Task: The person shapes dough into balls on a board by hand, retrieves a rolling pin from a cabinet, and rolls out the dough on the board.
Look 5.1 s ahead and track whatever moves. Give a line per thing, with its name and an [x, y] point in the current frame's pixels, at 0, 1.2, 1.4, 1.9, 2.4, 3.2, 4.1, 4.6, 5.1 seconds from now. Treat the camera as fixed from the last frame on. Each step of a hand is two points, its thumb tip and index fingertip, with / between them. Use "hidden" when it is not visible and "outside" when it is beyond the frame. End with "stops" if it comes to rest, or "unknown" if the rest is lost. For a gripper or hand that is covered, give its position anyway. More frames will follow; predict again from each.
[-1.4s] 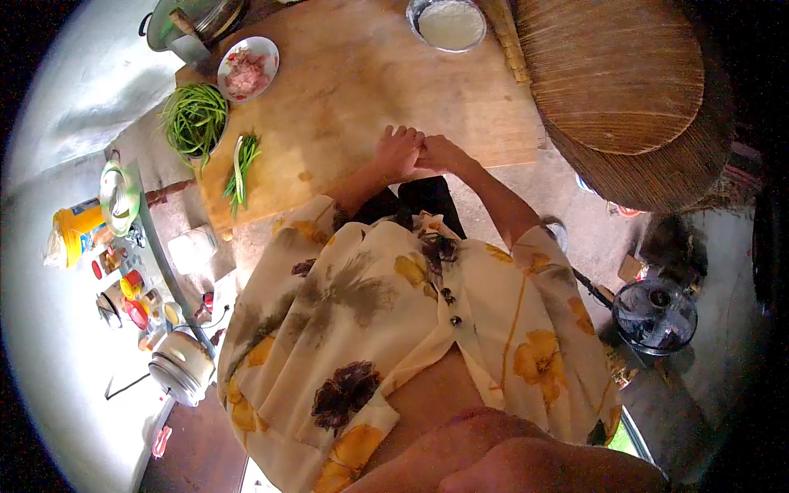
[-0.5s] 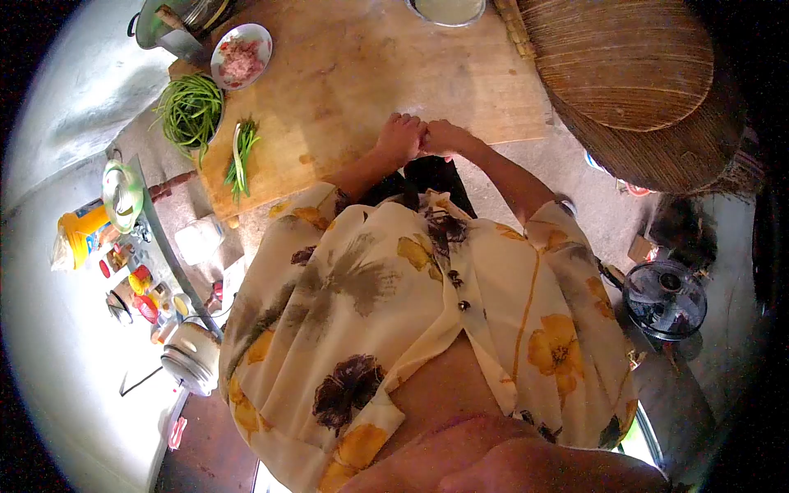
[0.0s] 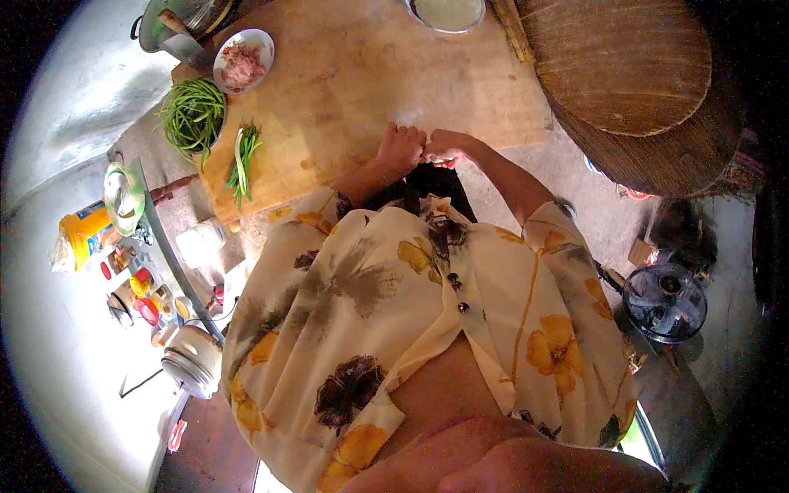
small white dough piece: hidden [468, 143] [457, 117] [443, 136] [446, 127] stops
left hand: [422, 154]/[416, 141] [403, 130]/[400, 113] [396, 120]/[390, 100] [397, 130]/[384, 91] [392, 139]/[376, 102] [384, 130]/[370, 117] [373, 126]/[376, 125] [373, 121]/[379, 130] [379, 114]/[378, 125]
right hand: [428, 161]/[437, 164] [457, 127]/[455, 137] [444, 121]/[445, 116] [429, 137]/[438, 102] [398, 118]/[398, 103] [388, 112]/[392, 108] [384, 113]/[390, 108] stops

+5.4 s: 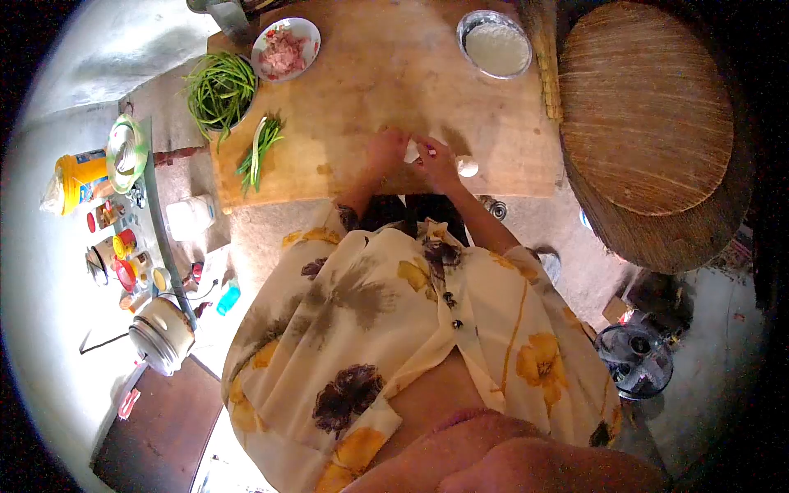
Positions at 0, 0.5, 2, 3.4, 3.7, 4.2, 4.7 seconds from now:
small white dough piece: [411, 150] hidden [416, 132] [417, 119] [420, 118] [424, 115] [417, 114]
left hand: [409, 139]/[401, 137] [440, 143]/[437, 116] [406, 130]/[405, 136] [410, 110]/[401, 99] [449, 116]/[445, 88] [437, 106]/[429, 81] [411, 116]/[400, 111]
right hand: [417, 146]/[418, 140] [493, 149]/[487, 144] [427, 134]/[428, 131] [445, 121]/[440, 123] [509, 120]/[499, 126] stops

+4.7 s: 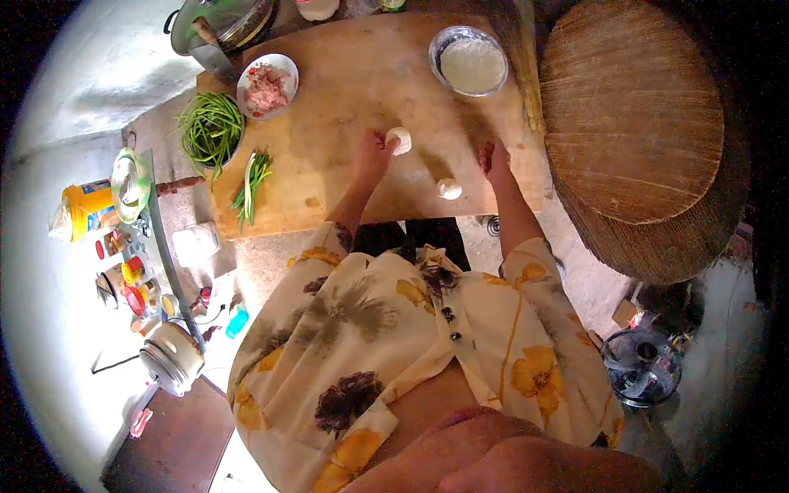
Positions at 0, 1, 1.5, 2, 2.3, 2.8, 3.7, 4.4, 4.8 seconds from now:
small white dough piece: [398, 141] [391, 163] [385, 118] [380, 77] stops
small white dough piece: [449, 189] [449, 189] [447, 182] [460, 186] [442, 182] [446, 185] [429, 186] stops
left hand: [392, 143]/[381, 138] [401, 163]/[401, 140] [399, 84]/[395, 65] [450, 194]/[451, 173] [440, 184]/[445, 163] [440, 183]/[445, 173] [425, 181]/[426, 174] [423, 177]/[425, 173] [413, 176]/[427, 175]
right hand: [495, 138]/[482, 146] [475, 165]/[472, 161] [443, 192]/[454, 175] [453, 195]/[468, 177] [443, 190]/[455, 173] [443, 196]/[455, 179] [438, 180]/[443, 166] [439, 182]/[429, 181] [421, 196]/[423, 187]

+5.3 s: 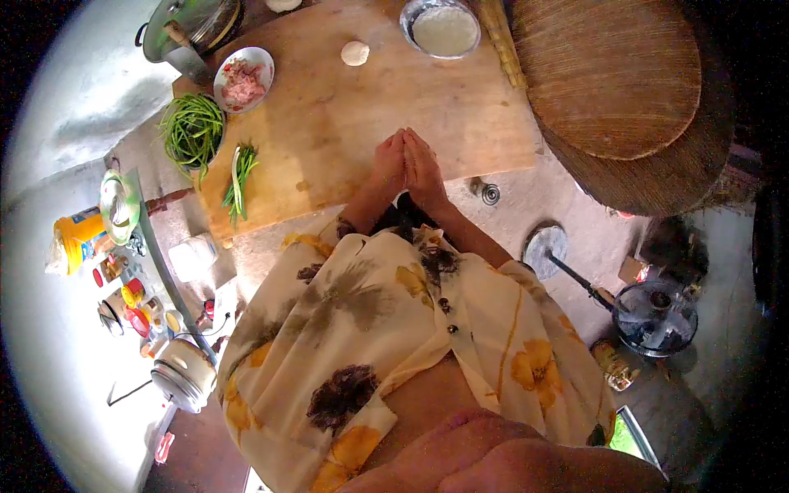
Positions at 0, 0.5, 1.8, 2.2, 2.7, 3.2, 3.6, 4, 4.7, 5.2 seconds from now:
small white dough piece: [415, 152] [415, 151] [407, 145] [408, 147] [399, 133] [399, 133] [399, 133] [399, 132] [396, 131] [398, 126]
left hand: [400, 133]/[412, 137] [404, 129]/[411, 135] [396, 133]/[405, 135] [402, 147]/[403, 143] [395, 126]/[389, 123] [433, 121]/[424, 93] [433, 122]/[424, 93] [406, 102]/[394, 85] [396, 127]/[385, 110] [424, 120]/[425, 95]
right hand: [407, 153]/[407, 135] [423, 149]/[414, 142] [414, 134]/[408, 128] [414, 141]/[413, 134] [408, 128]/[410, 122] [472, 113]/[461, 120] [487, 114]/[480, 122] stops

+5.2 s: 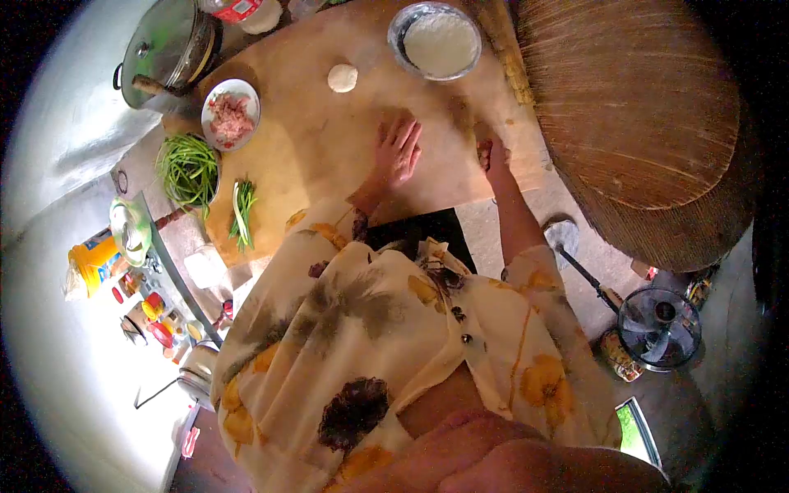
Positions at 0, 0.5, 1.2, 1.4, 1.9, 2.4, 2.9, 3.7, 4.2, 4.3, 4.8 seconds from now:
small white dough piece: [395, 153] [398, 144] [403, 155] [405, 158] [409, 166] [393, 154] [399, 152] [408, 148] stops
left hand: [421, 151]/[420, 125] [385, 132]/[380, 119] [428, 149]/[420, 119] [428, 146]/[423, 118] [411, 151]/[400, 130] [400, 165]/[395, 142] [408, 150]/[408, 132] [445, 54]/[448, 46] [400, 111]/[406, 105] [390, 123]/[395, 115] [417, 167]/[420, 141]

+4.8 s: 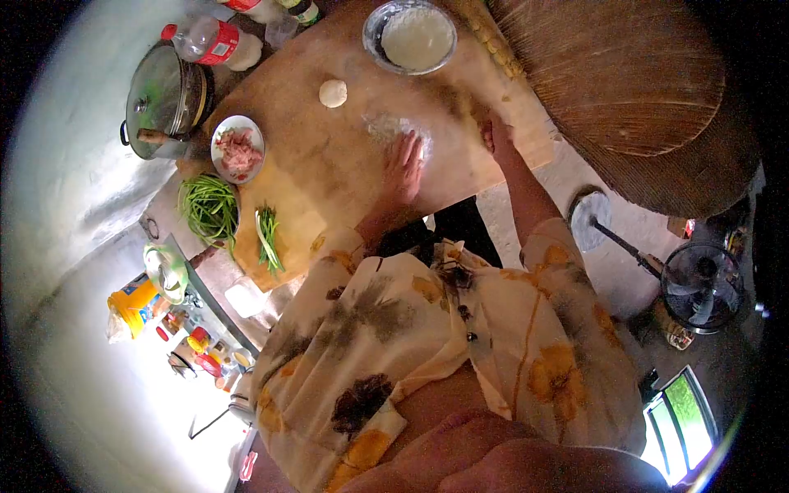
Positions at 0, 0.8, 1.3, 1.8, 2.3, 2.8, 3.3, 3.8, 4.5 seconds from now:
left hand: [423, 163]/[418, 137] [420, 137]/[420, 119] [433, 144]/[429, 119] [434, 153]/[427, 125] [391, 148]/[385, 134] [374, 150]/[369, 142] [473, 174]/[469, 167] [603, 204]/[602, 200] [624, 165]/[619, 162]
right hand: [487, 113]/[484, 128] [491, 112]/[483, 128] [490, 113]/[483, 125] [489, 114]/[483, 127] [476, 142]/[472, 151] [463, 174]/[459, 168] [555, 234]/[549, 233] [627, 240]/[624, 233] [675, 105]/[675, 106]

